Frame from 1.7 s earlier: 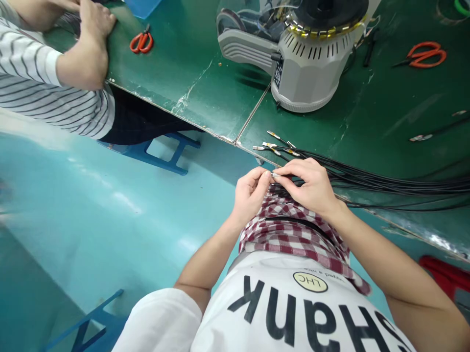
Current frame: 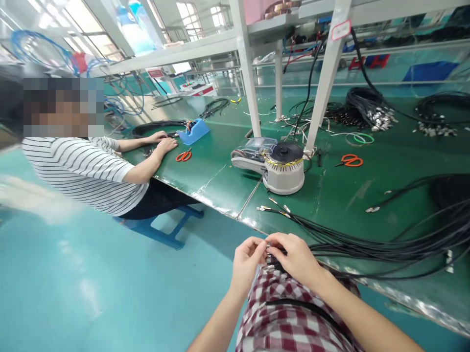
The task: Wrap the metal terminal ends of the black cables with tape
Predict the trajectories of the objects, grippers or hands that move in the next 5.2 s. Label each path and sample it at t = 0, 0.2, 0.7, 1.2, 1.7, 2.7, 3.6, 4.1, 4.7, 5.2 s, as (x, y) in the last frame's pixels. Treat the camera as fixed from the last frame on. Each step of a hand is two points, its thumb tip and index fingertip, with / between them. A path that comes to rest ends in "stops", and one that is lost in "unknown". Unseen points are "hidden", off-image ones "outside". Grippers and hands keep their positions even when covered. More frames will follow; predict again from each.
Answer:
left hand: (266, 243)/(268, 248) (261, 243)/(264, 248) (259, 244)/(262, 255) (260, 244)/(258, 259) stops
right hand: (270, 250)/(267, 246) (270, 250)/(267, 248) (269, 252)/(267, 247) (268, 252)/(265, 249) (268, 254)/(268, 248) (271, 253)/(270, 250) (267, 252)/(267, 253) stops

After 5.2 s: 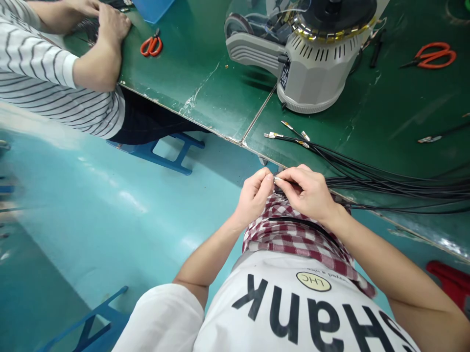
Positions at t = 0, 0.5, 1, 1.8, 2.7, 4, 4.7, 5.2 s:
black cable with metal terminal: hidden hidden (321, 145) (307, 184) (303, 188) (309, 187) (302, 186) (301, 185)
left hand: (274, 175)/(268, 192) (274, 182)/(266, 196) (267, 154)/(270, 163) (271, 168)/(271, 189) (272, 173)/(267, 193) (272, 175)/(275, 173) (273, 171)/(271, 188) (274, 169)/(271, 186)
right hand: (280, 182)/(278, 185) (283, 181)/(284, 177) (333, 147)/(332, 148) (290, 183)/(290, 174) (282, 184)/(282, 183) (294, 186)/(290, 186) (285, 183)/(283, 184) (285, 181)/(286, 180)

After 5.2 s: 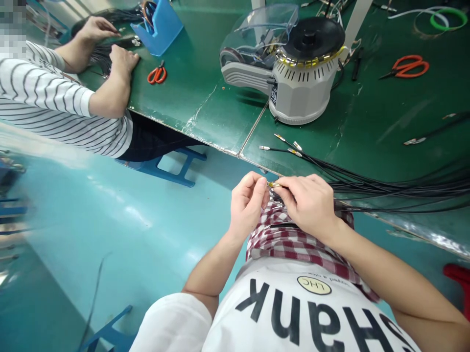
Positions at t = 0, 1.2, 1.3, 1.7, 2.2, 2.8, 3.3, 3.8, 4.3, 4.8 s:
black cable with metal terminal: hidden hidden hidden hidden hidden (309, 160) (282, 181) (280, 185) (280, 188) (281, 189)
left hand: (266, 179)/(265, 194) (271, 179)/(271, 185) (277, 180)/(274, 180) (282, 180)/(277, 186) (279, 183)/(275, 187) (258, 163)/(263, 161) (254, 169)/(259, 171) (252, 174)/(255, 188) (253, 176)/(254, 192) (255, 178)/(255, 193)
right hand: (277, 189)/(278, 188) (282, 187)/(279, 189) (284, 185)/(280, 189) (283, 185)/(282, 191) (289, 183)/(287, 181) (322, 167)/(320, 168) (267, 179)/(264, 175) (265, 183)/(266, 183) (264, 185)/(266, 186) (267, 188)/(269, 186)

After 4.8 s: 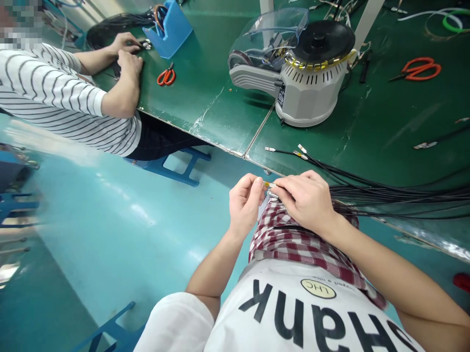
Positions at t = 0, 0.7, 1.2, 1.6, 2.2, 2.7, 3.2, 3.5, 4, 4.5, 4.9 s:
black cable with metal terminal: hidden hidden (322, 166) (325, 165) (321, 189) (319, 192) (310, 194) hidden hidden hidden hidden
black cable with metal terminal: hidden hidden hidden hidden (333, 163) (333, 163) (333, 163) (325, 165) (336, 189) (333, 196) (332, 194)
left hand: (263, 180)/(262, 195) (265, 182)/(262, 200) (267, 184)/(264, 196) (282, 171)/(283, 174) (295, 175)/(295, 195) (295, 178)/(291, 200) (286, 187)/(283, 205) (269, 188)/(261, 204) (301, 180)/(302, 194) (300, 186)/(298, 201) (297, 184)/(296, 202)
right hand: (274, 190)/(275, 187) (271, 190)/(272, 194) (309, 170)/(314, 165) (327, 171)/(325, 168) (306, 185)/(301, 181) (305, 187)/(301, 186) (306, 184)/(305, 181) (326, 166)/(329, 169) (319, 190)/(320, 185) (311, 190)/(308, 194) (311, 190)/(307, 188)

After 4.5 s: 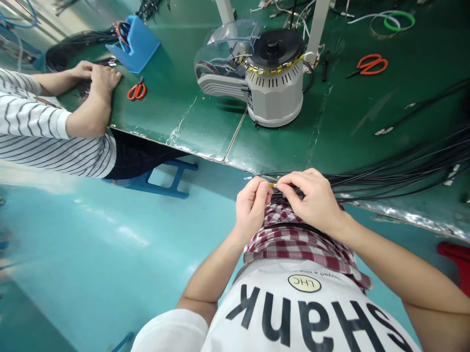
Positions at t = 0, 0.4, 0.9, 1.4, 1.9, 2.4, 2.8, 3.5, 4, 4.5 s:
black cable with metal terminal: (294, 189) (292, 187) (293, 188) (291, 188) (289, 188) (283, 187) (279, 194) hidden hidden hidden
black cable with metal terminal: hidden hidden hidden hidden hidden hidden hidden (262, 180) (247, 194) (248, 200)
left hand: (267, 184)/(270, 198) (264, 182)/(268, 199) (265, 183)/(268, 201) (267, 182)/(269, 202) (270, 182)/(267, 202) (261, 180)/(266, 199) (264, 191)/(265, 208) (223, 182)/(233, 191) (217, 191)/(228, 206) (222, 192)/(228, 210)
right hand: (280, 186)/(279, 190) (279, 186)/(276, 184) (279, 188)/(276, 187) (279, 189)/(278, 185) (277, 187)/(276, 187) (273, 187)/(271, 188) (277, 185)/(273, 180) (268, 183)/(269, 176) (234, 196)/(231, 195) (235, 197)/(234, 198)

